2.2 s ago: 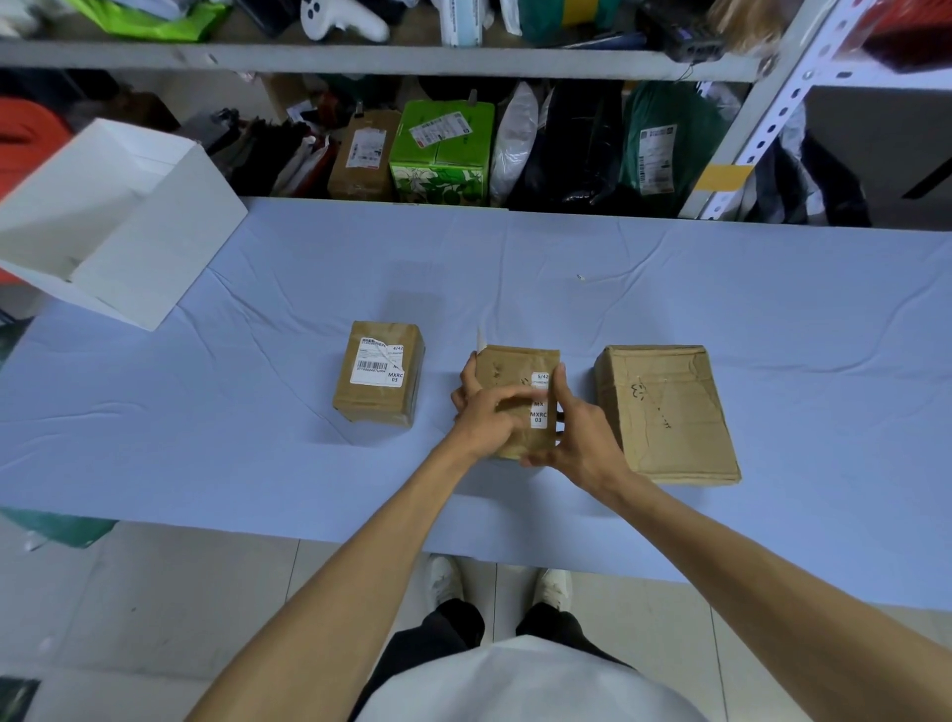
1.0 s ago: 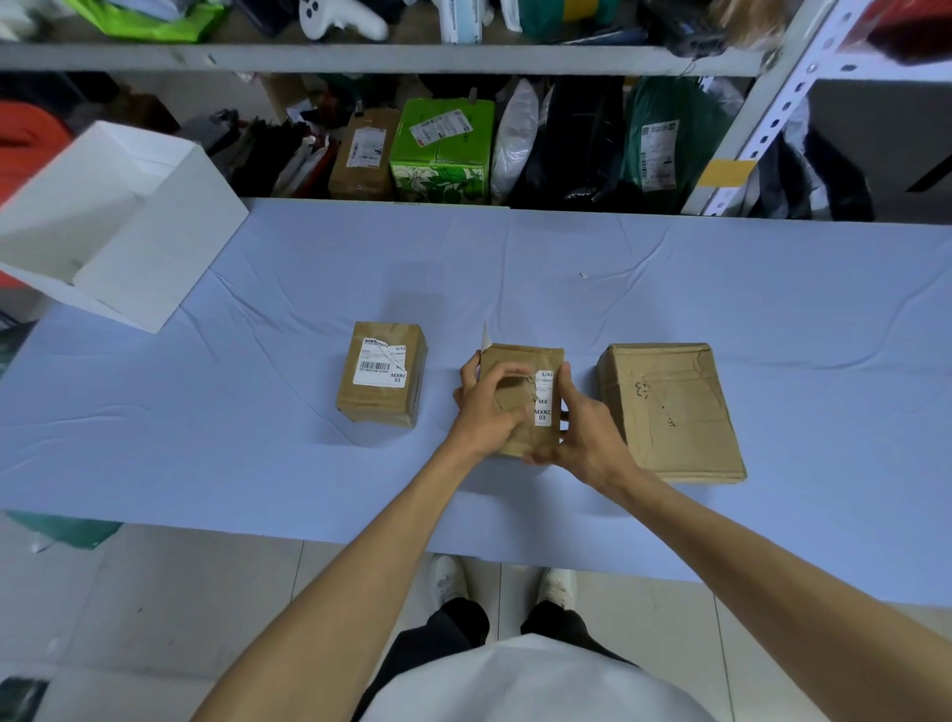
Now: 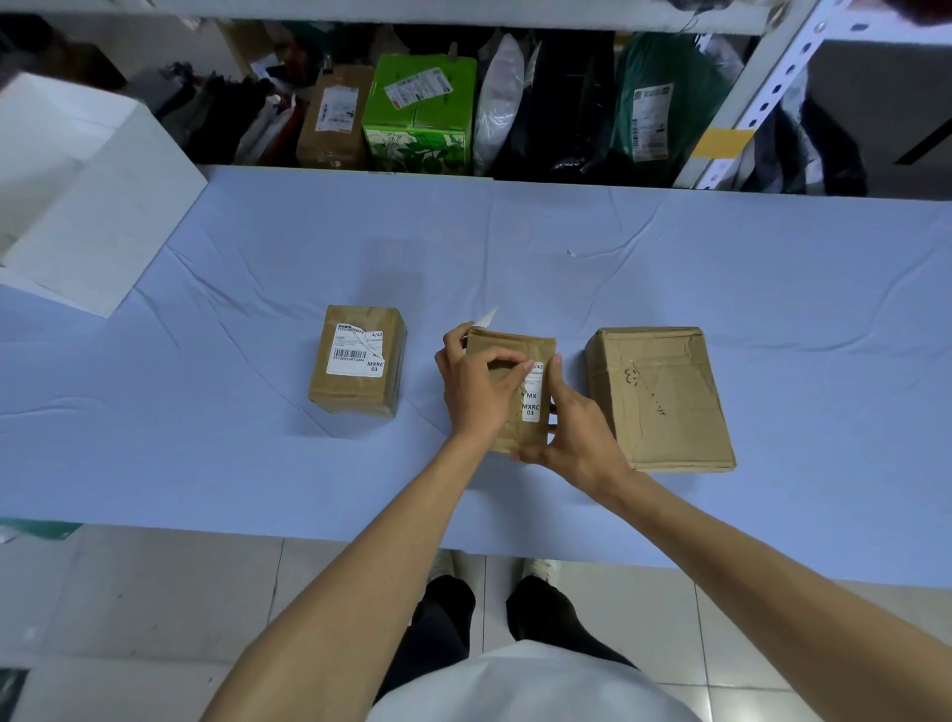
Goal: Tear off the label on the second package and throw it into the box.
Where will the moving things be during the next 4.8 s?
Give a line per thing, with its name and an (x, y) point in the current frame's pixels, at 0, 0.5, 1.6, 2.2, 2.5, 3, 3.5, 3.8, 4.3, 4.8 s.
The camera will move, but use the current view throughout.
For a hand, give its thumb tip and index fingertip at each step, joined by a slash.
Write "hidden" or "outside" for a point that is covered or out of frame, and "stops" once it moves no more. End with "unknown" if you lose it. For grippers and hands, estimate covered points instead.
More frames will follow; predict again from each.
left hand: (535, 360)/(528, 358) (531, 362)/(523, 358) (530, 371)/(526, 359) (527, 377)/(527, 354) (525, 377)/(526, 356) (524, 364)/(517, 350) (521, 357)/(519, 354) (524, 355)/(520, 357) (523, 356)/(519, 360) (519, 369)/(514, 347)

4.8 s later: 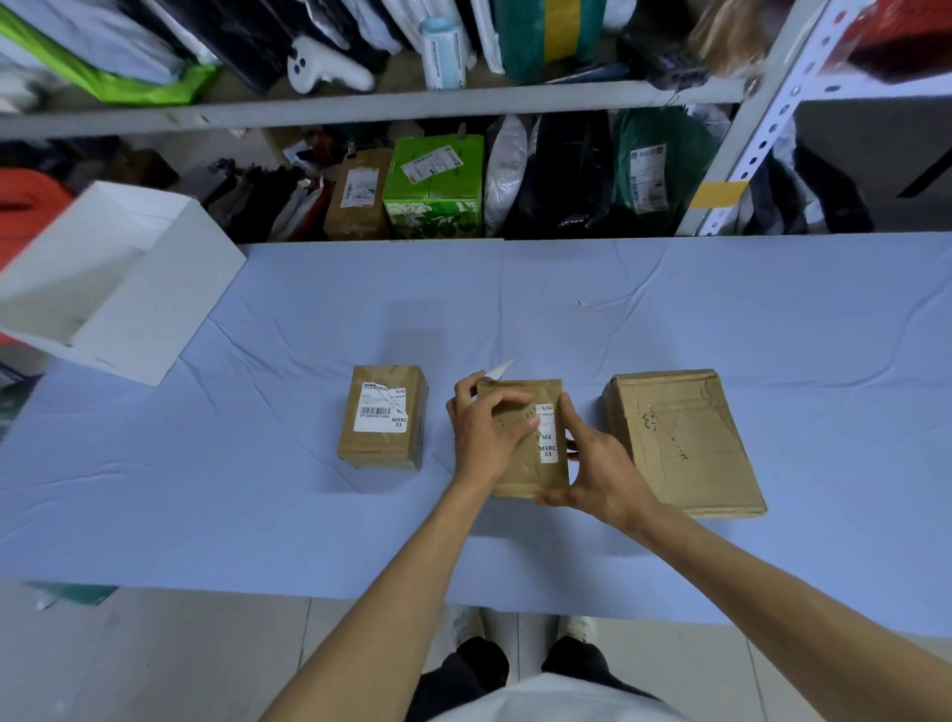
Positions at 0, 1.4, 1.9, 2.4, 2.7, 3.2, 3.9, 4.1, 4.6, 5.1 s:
medium brown cardboard package: (524, 438) (526, 441) (526, 442) (530, 441) (533, 441) (531, 445) (532, 446) (523, 448) (517, 455) (532, 462)
narrow white shipping label: (546, 433) (548, 440) (547, 442) (550, 438) (553, 438) (549, 441) (501, 402) (470, 390) (472, 390) (495, 390)
left hand: (537, 419)/(531, 398) (547, 412)/(542, 409) (549, 416)/(537, 414) (545, 416)/(540, 414) (548, 415)/(545, 414) (543, 416)/(538, 416) (485, 390)/(483, 395) (459, 395)/(456, 393) (495, 451)/(467, 392) (504, 462)/(485, 395)
right hand: (531, 500)/(562, 383) (536, 506)/(568, 387) (535, 505)/(565, 385) (534, 503)/(570, 387) (537, 501)/(573, 389) (537, 507)/(572, 392) (544, 511)/(576, 397) (547, 506)/(565, 408) (514, 468)/(568, 383) (549, 421)/(563, 399)

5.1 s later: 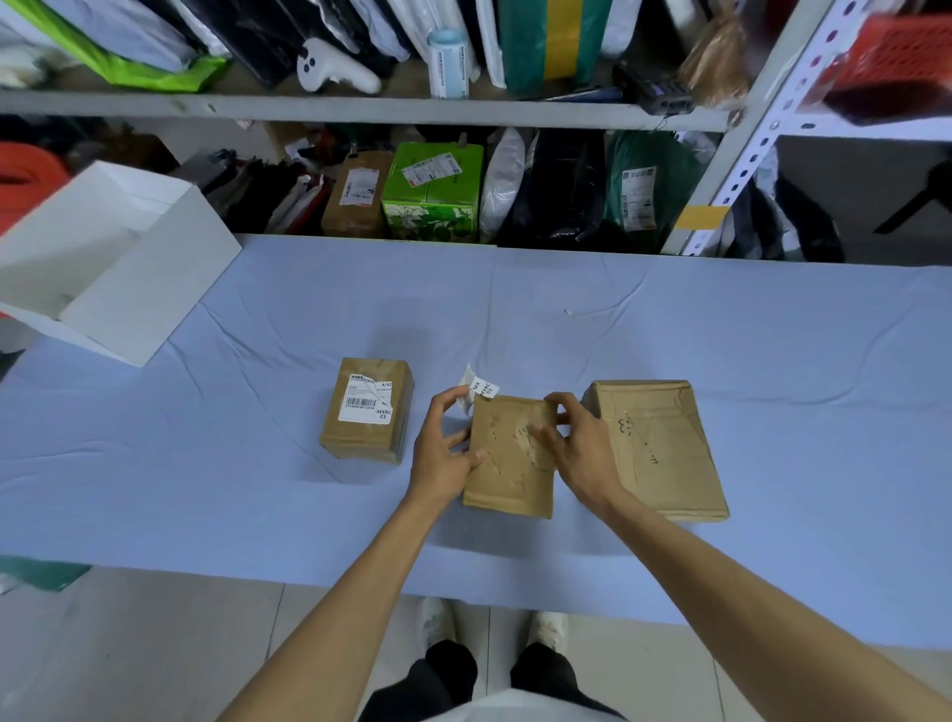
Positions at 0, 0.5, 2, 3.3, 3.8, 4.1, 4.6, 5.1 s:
narrow white shipping label: (479, 387) (470, 386) (450, 387) (485, 381) (491, 380) (505, 380) (506, 374) (516, 356)
left hand: (483, 457)/(469, 391) (483, 456)/(464, 390) (471, 450)/(453, 401) (489, 366)/(471, 357) (500, 380)/(494, 375) (509, 380)/(505, 374) (503, 369)/(499, 368) (515, 354)/(512, 352)
right hand: (529, 419)/(544, 400) (521, 433)/(533, 414) (518, 425)/(531, 411) (500, 394)/(500, 377) (508, 377)/(504, 380) (525, 378)/(525, 387) (515, 367)/(515, 372) (525, 347)/(533, 349)

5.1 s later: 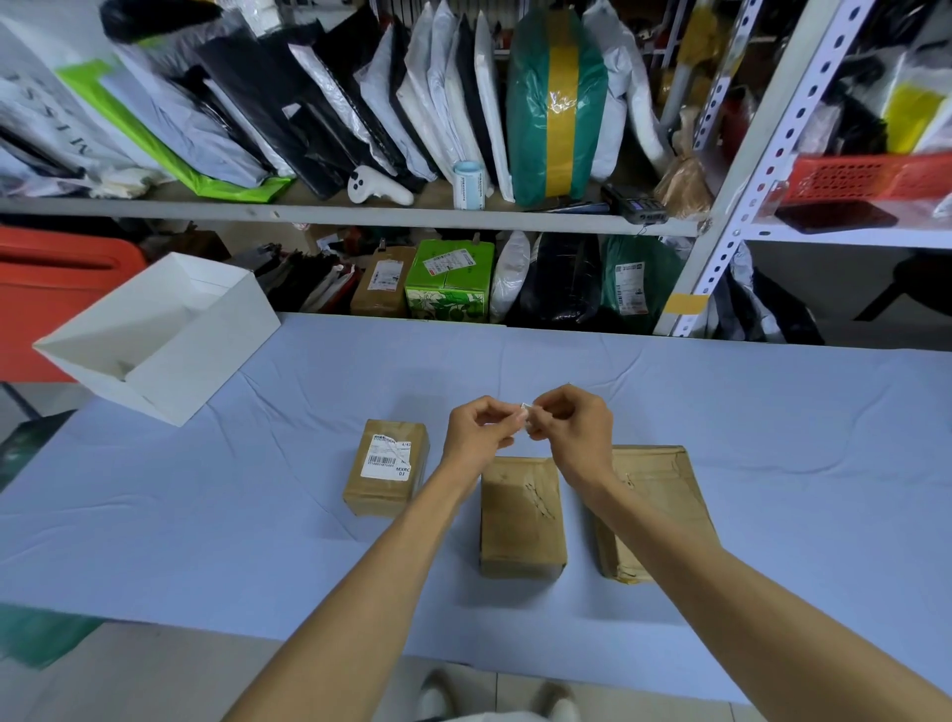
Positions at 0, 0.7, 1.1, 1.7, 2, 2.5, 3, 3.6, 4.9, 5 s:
narrow white shipping label: (525, 415) (524, 418) (531, 417) (520, 407) (518, 405) (519, 413) (505, 422) (384, 431) (166, 322) (145, 348)
left hand: (524, 413)/(522, 412) (520, 409)/(524, 407) (536, 419)/(530, 409) (513, 393)/(518, 401) (514, 389)/(514, 398) (515, 403)/(516, 402) (499, 419)/(503, 415) (357, 440)/(356, 440) (21, 348)/(37, 350) (18, 332)/(36, 335)
right hand: (533, 407)/(540, 409) (525, 404)/(527, 396) (537, 400)/(539, 388) (525, 393)/(523, 388) (518, 394)/(511, 407) (522, 405)/(523, 405) (513, 415)/(513, 421) (362, 446)/(372, 436) (102, 319)/(98, 304) (99, 308)/(100, 299)

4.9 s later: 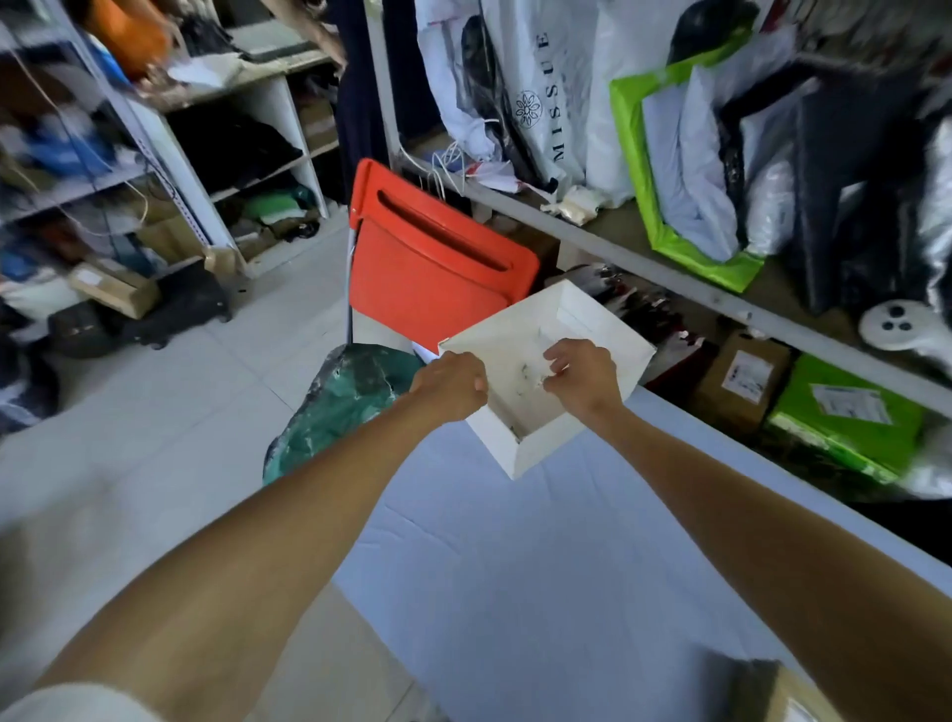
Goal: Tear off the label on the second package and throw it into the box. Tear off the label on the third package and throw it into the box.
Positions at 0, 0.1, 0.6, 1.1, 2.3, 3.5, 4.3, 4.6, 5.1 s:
narrow white shipping label: (553, 371) (518, 385) stops
small cardboard package with barcode label: (781, 695) (781, 695) (781, 695) (781, 695) (781, 695) outside stops
left hand: (476, 391)/(480, 392) (478, 371)/(484, 373) (507, 378)/(513, 377) (607, 452)/(602, 453) outside/(758, 669) outside outside stops
right hand: (547, 384)/(546, 363) (543, 367)/(543, 353) (554, 398)/(571, 376) (655, 474)/(686, 451) outside outside outside stops

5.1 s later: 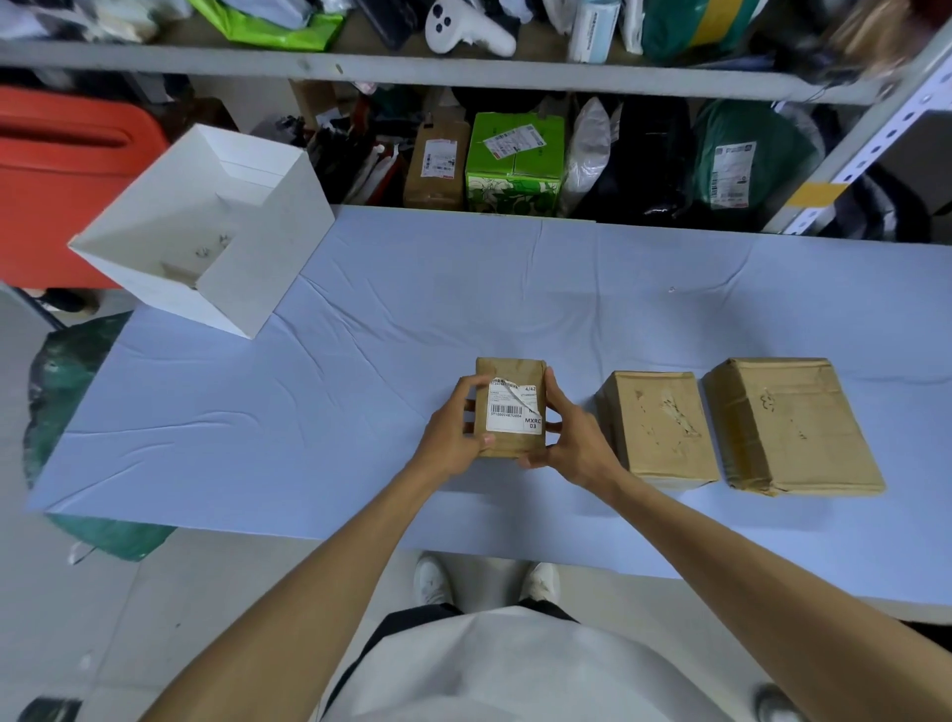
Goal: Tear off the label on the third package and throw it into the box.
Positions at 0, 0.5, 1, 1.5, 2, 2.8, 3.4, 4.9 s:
left hand: (494, 436)/(491, 379) (495, 398)/(487, 372) (498, 382)/(494, 380) (498, 406)/(485, 360) (497, 440)/(478, 378) (488, 391)/(488, 379) (497, 390)/(493, 381) (499, 389)/(492, 387)

